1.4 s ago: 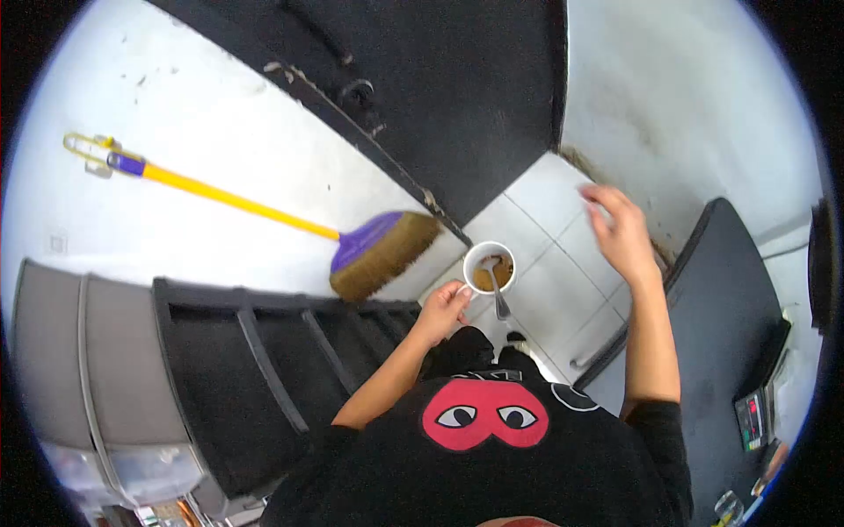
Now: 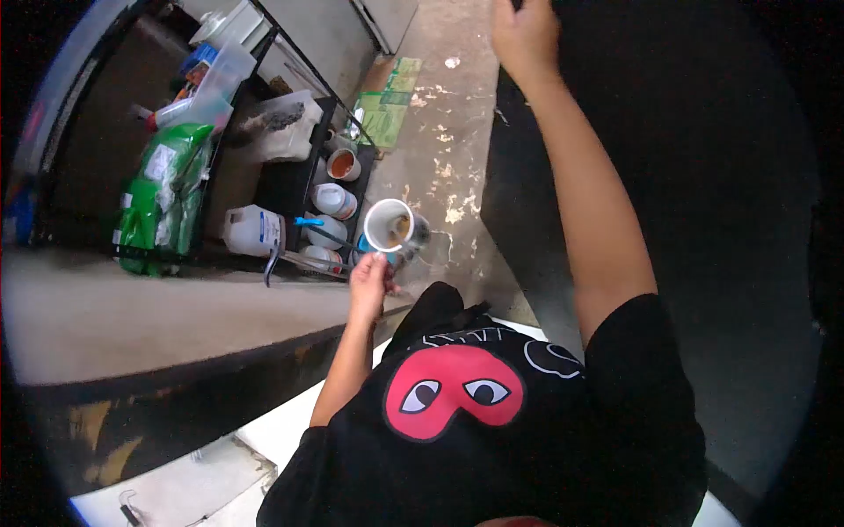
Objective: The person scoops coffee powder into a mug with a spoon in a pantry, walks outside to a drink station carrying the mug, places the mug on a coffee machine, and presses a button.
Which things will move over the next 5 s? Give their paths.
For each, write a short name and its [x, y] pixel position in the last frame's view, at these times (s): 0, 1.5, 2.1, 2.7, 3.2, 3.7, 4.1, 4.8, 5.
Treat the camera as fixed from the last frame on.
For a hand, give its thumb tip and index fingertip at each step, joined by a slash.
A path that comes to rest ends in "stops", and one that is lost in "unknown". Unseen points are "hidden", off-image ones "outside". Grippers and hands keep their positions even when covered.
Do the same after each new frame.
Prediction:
white printed mug with a spoon in it: [394, 228] outside outside outside outside outside outside stops
left hand: [381, 254]/[389, 262] outside outside outside outside outside outside stops

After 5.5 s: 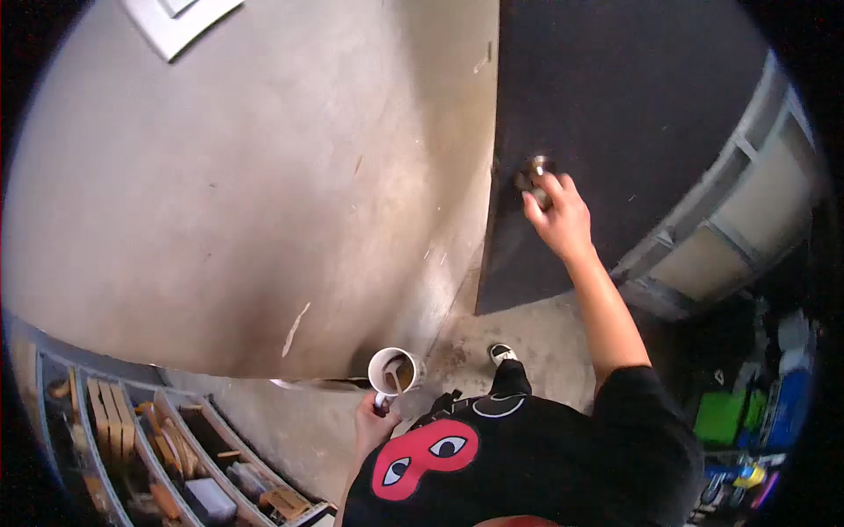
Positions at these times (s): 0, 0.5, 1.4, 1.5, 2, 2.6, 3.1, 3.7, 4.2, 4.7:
white printed mug with a spoon in it: [394, 372] [451, 354] [585, 176] [591, 154] [606, 110] [622, 81] [665, 76] [659, 58] [656, 44] [651, 35]
black door with a round metal knob: [613, 138] [745, 286] [696, 352] [697, 351] [678, 359] hidden hidden hidden hidden hidden
left hand: [403, 410]/[389, 406] [440, 386]/[425, 377] [572, 187]/[566, 182] [583, 162]/[576, 159] [597, 112]/[594, 109] [619, 82]/[614, 80] [661, 76]/[658, 74] [658, 59]/[656, 58] [656, 45]/[654, 44] [651, 36]/[651, 36]
right hand: [532, 199]/[541, 183] [670, 400]/[687, 398] [639, 467]/[640, 477] [631, 454]/[632, 465] [598, 312]/[597, 320] [658, 155]/[658, 159] [686, 164]/[684, 168] [703, 101]/[704, 103] [693, 108]/[693, 110] [688, 81]/[688, 83]

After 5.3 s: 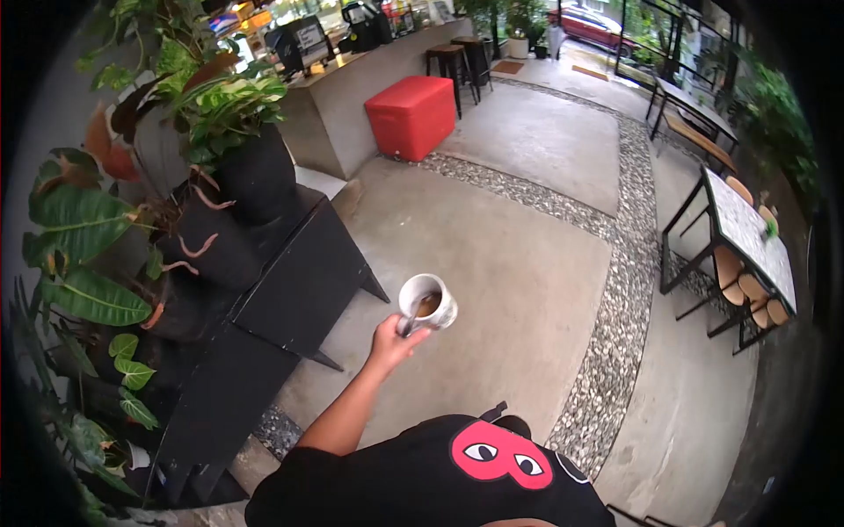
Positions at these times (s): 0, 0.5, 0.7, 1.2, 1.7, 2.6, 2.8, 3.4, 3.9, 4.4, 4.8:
white printed mug with a spoon in it: [427, 303] [477, 179] [453, 166] [390, 124] [346, 118] [255, 123] [246, 121] [221, 119] [231, 110] [236, 105] [254, 86]
left hand: [429, 331]/[416, 329] [485, 188]/[475, 194] [463, 169]/[454, 175] [398, 120]/[393, 126] [352, 110]/[350, 113] [257, 115]/[255, 119] [246, 113]/[245, 118] [223, 114]/[220, 116] [229, 106]/[228, 108] [232, 105]/[230, 104] [248, 86]/[249, 86]
right hand: [576, 464]/[573, 469] [636, 310]/[636, 317] [610, 201]/[608, 202] [550, 201]/[550, 205] [461, 118]/[464, 121] [298, 82]/[297, 83] [275, 85]/[274, 86] [255, 90]/[255, 91] [254, 87]/[253, 87] [261, 85]/[262, 81] [263, 85]/[266, 81]

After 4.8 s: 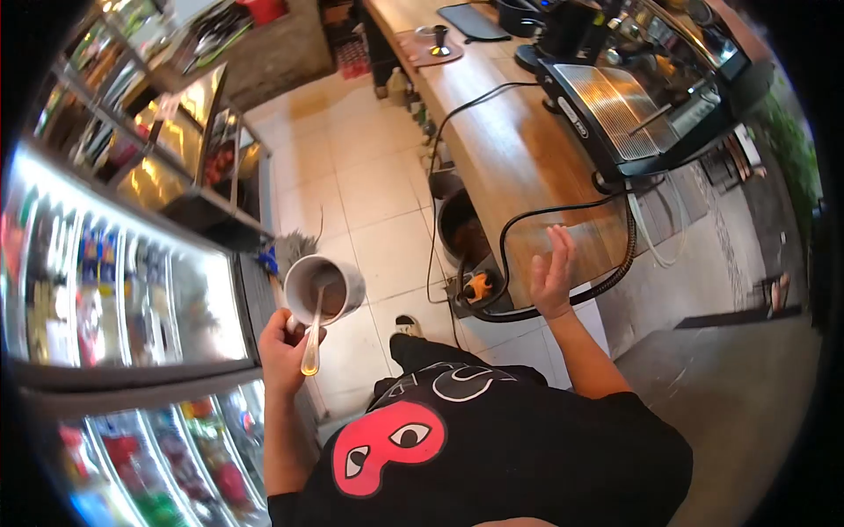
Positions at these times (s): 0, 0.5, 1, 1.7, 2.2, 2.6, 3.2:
white printed mug with a spoon in it: [324, 290] [469, 85] [571, 30] [588, 44] [575, 32] stops
left hand: [321, 331]/[309, 321] [441, 100]/[435, 102] [560, 31]/[551, 38] [575, 38]/[570, 37] outside outside [389, 25]/[382, 21]
right hand: [541, 259]/[553, 234] [547, 251]/[566, 231] [560, 253]/[580, 254] [560, 249]/[581, 252] [559, 248]/[580, 249] [560, 249]/[577, 250] [563, 203]/[591, 202]

